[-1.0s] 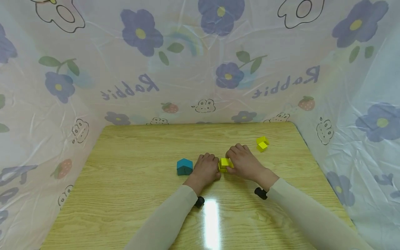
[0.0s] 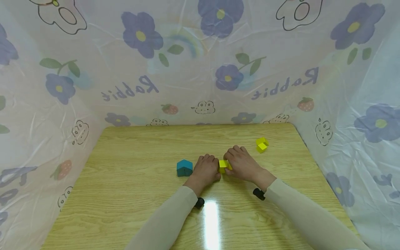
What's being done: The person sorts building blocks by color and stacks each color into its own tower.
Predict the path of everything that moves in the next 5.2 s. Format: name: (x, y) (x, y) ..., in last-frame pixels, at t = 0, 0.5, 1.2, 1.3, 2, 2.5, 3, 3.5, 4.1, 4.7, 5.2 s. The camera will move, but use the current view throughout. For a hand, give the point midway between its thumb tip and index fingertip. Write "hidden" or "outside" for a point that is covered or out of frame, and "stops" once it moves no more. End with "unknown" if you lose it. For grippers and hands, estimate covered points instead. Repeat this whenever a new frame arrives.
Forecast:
yellow cube block: (262, 147) (262, 147) (261, 147) (262, 147) (259, 147) (253, 150) (247, 152) (241, 155) (233, 162) (230, 164) (230, 164)
right hand: (227, 166) (244, 148) (268, 150) (268, 150) (265, 149) (258, 151) (252, 153) (246, 156) (237, 163) (235, 165) (243, 150)

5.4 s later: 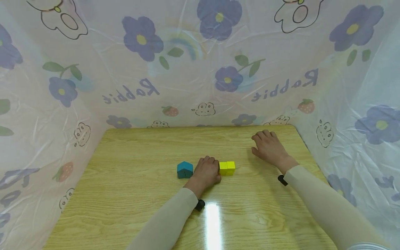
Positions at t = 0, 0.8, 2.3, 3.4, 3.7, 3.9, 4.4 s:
yellow triangular block: (263, 143) (262, 143) (231, 157) (224, 163) stops
right hand: (255, 145) (269, 144) (239, 158) (232, 163) stops

